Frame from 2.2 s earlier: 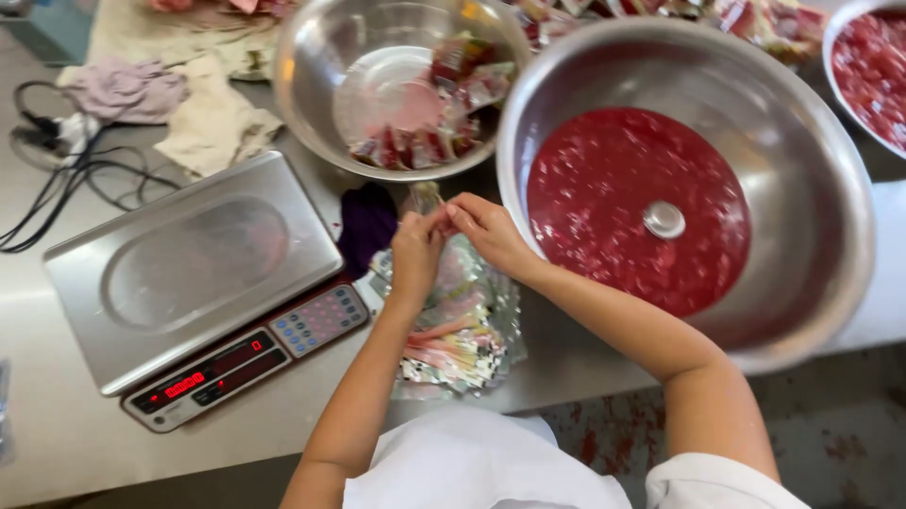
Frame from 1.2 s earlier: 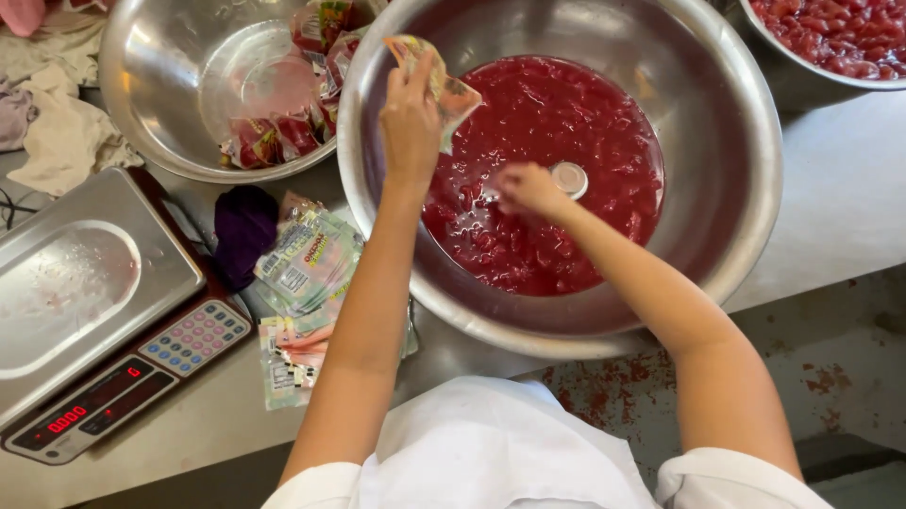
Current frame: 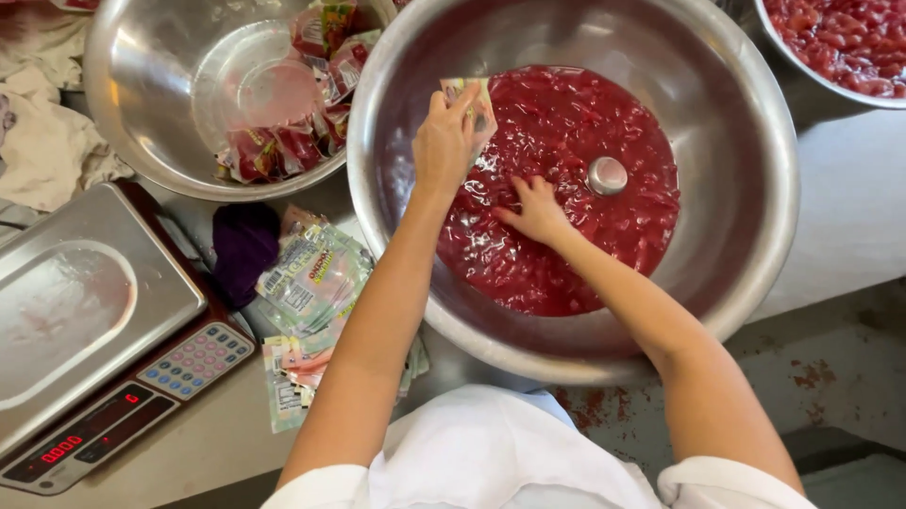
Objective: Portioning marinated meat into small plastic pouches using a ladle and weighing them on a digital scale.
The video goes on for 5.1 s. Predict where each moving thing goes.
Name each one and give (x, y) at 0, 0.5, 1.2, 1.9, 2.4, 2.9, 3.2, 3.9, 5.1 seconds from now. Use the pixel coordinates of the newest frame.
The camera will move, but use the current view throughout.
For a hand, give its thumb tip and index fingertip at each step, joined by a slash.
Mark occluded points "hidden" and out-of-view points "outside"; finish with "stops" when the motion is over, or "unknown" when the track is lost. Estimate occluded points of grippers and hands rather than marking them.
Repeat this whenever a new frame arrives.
printed plastic pouch: (473, 113) (487, 138) (478, 167) (466, 127) (471, 134) (474, 140) (473, 142) (475, 151) (2, 310)
handful of red marinated meat: hidden hidden hidden hidden (521, 139) (554, 134) (545, 97) (483, 124) hidden
left hand: (472, 113)/(476, 88) (476, 124)/(493, 101) (480, 118)/(493, 110) (444, 96)/(449, 88) (453, 100)/(459, 96) (460, 105)/(464, 101) (458, 105)/(464, 102) (462, 103)/(473, 102) (50, 245)/outside
right hand: (493, 212)/(512, 176) (560, 184)/(553, 174) (493, 141)/(484, 127) (510, 133)/(511, 89) (534, 144)/(522, 128) (565, 118)/(551, 105) (583, 64)/(555, 56) (508, 111)/(475, 116) (524, 136)/(546, 109)

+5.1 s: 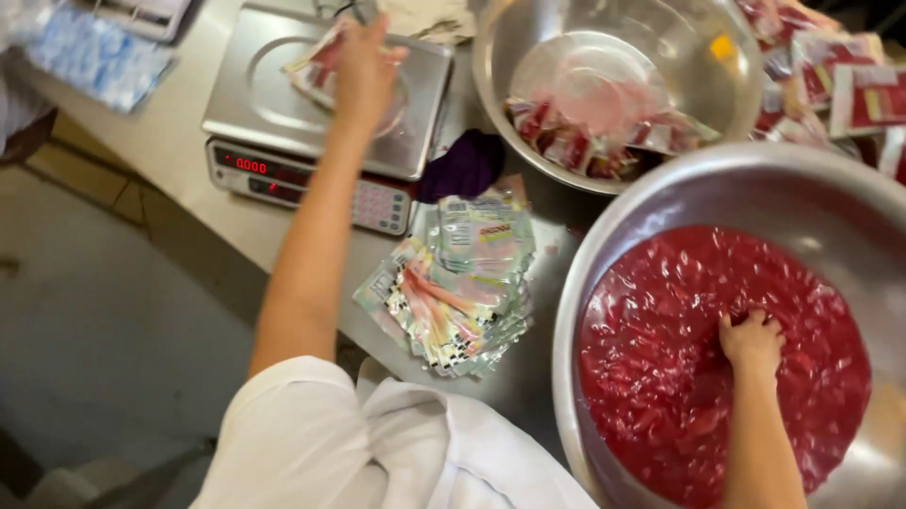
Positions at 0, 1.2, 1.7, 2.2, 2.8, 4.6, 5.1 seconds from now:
printed plastic pouch: (328, 68) (338, 74) (348, 71) (404, 73) (746, 265) (321, 88) (323, 93)
left hand: (389, 60)/(391, 18) (376, 65)/(368, 46) (372, 85)/(366, 50) (385, 22)/(398, 11) (792, 225)/(793, 243) (377, 80)/(370, 29) (364, 89)/(360, 40)
right hand: (725, 311)/(763, 311) (722, 312)/(718, 300) (732, 329)/(728, 310) (778, 354)/(762, 332) (726, 354)/(715, 329) (760, 345)/(765, 339) unknown

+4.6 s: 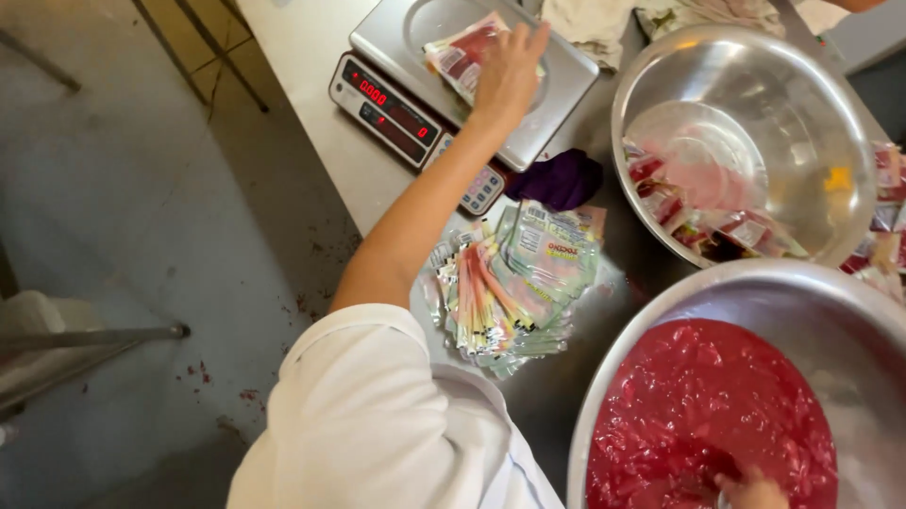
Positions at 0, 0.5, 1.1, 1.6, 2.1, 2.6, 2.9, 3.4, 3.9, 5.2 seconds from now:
printed plastic pouch: (471, 57) (469, 61) (473, 58) (791, 246) (766, 416) (753, 396) (752, 396) (752, 405) (749, 408) (813, 376)
small steel ladle cup: hidden hidden (783, 495) (720, 438) (724, 455) (748, 470) (749, 472) (832, 461) (834, 442) (722, 485)
left hand: (525, 72)/(544, 24) (507, 74)/(528, 30) (498, 58)/(496, 52) (832, 209)/(826, 209) (815, 410)/(815, 402) (806, 384)/(789, 375) (805, 385)/(787, 382) (797, 394)/(769, 402) (789, 392)/(760, 392) (833, 332)/(842, 344)

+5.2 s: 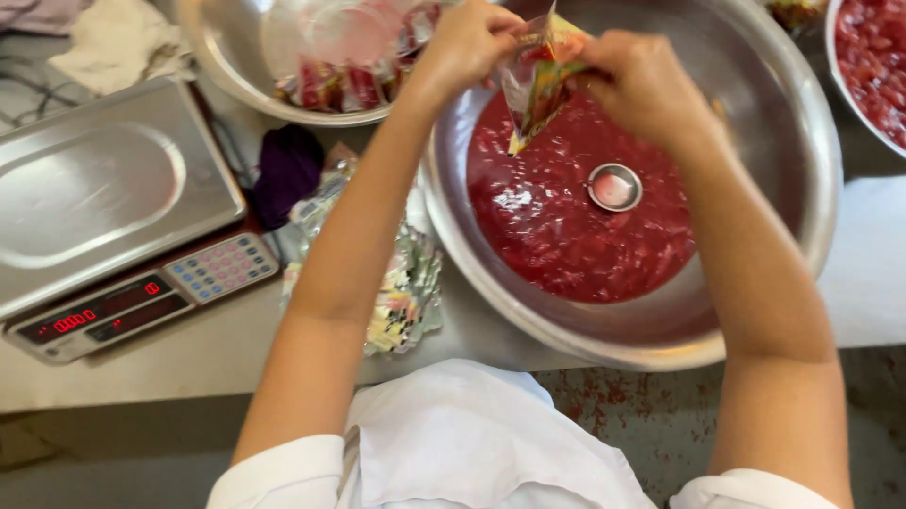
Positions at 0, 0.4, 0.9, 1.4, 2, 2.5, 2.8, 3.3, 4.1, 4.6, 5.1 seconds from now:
printed plastic pouch: (538, 78) (218, 86) (104, 177) (120, 155) (113, 162) (84, 172) (82, 172) (96, 172) (104, 164) (96, 168) (91, 168)
left hand: (512, 35)/(528, 32) (162, 39)/(182, 44) (70, 156)/(81, 167) (58, 148)/(66, 151) (44, 150)/(65, 148) (5, 154)/(47, 136) (2, 152)/(44, 134) (33, 162)/(50, 144) (15, 148)/(49, 130) (32, 156)/(43, 144) (25, 145)/(50, 138)
right hand: (574, 86)/(563, 69) (255, 80)/(260, 75) (111, 182)/(51, 150) (142, 170)/(69, 104) (142, 174)/(77, 114) (121, 176)/(60, 131) (115, 177)/(50, 130) (124, 169)/(56, 110) (134, 170)/(82, 100) (140, 166)/(81, 97) (126, 169)/(73, 105)

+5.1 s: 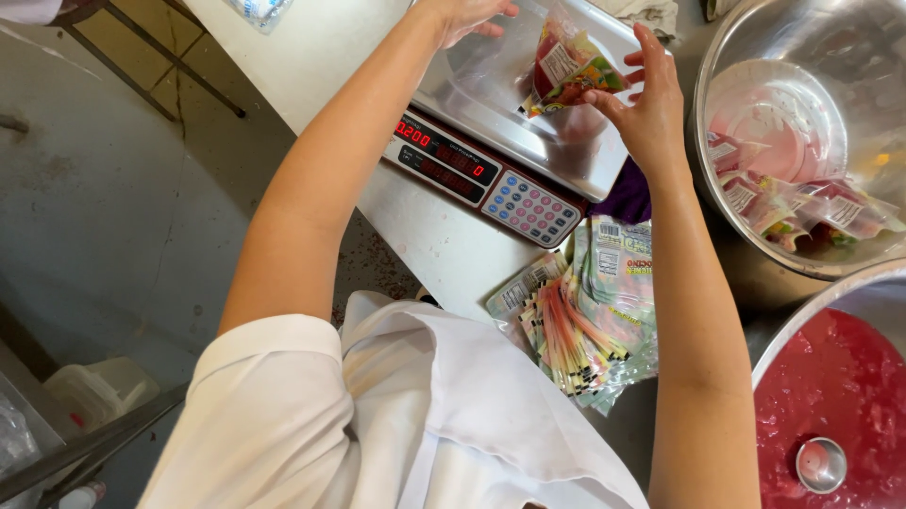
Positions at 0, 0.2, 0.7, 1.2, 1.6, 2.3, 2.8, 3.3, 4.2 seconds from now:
printed plastic pouch: (569, 68) (563, 77) (837, 131) (833, 168) (874, 170) (834, 173) stops
printed plastic pouch: hidden hidden (661, 248) (624, 255) (624, 264) (646, 268) (807, 290) outside outside
left hand: outside outside (607, 218)/(629, 203) (595, 311)/(616, 294) (608, 295)/(617, 290) (618, 265)/(621, 263) (780, 334)/(804, 331) outside (888, 322)/outside
right hand: (587, 94)/(637, 29) (588, 78)/(599, 79) (884, 106)/(877, 113) outside (900, 189)/(905, 175) (688, 294)/(684, 278) (738, 300)/(743, 280) outside (779, 376)/(779, 355)

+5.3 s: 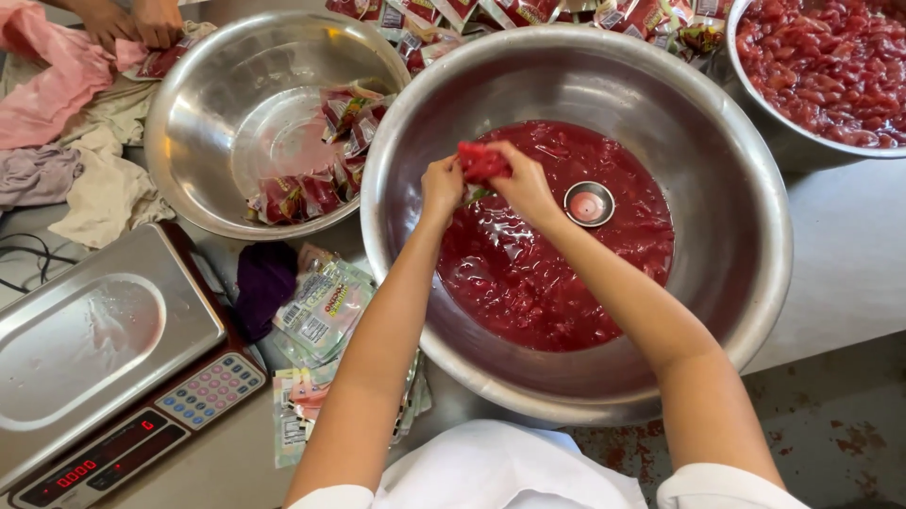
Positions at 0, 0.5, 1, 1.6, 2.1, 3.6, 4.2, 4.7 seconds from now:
printed plastic pouch: (473, 184) (471, 171) (474, 168) (468, 170) (469, 167) (473, 176) (471, 192) (213, 205)
left hand: (463, 160)/(469, 159) (478, 158)/(485, 159) (457, 145)/(460, 150) (452, 146)/(458, 148) (450, 142)/(456, 144) (456, 149)/(459, 148) (469, 158)/(473, 158) (166, 175)/(176, 190)
right hand: (485, 176)/(479, 149) (485, 198)/(479, 190) (600, 148)/(603, 145) (546, 133)/(539, 131) (564, 145)/(556, 136) (519, 210)/(513, 203) (481, 178)/(473, 163) (552, 230)/(536, 225)

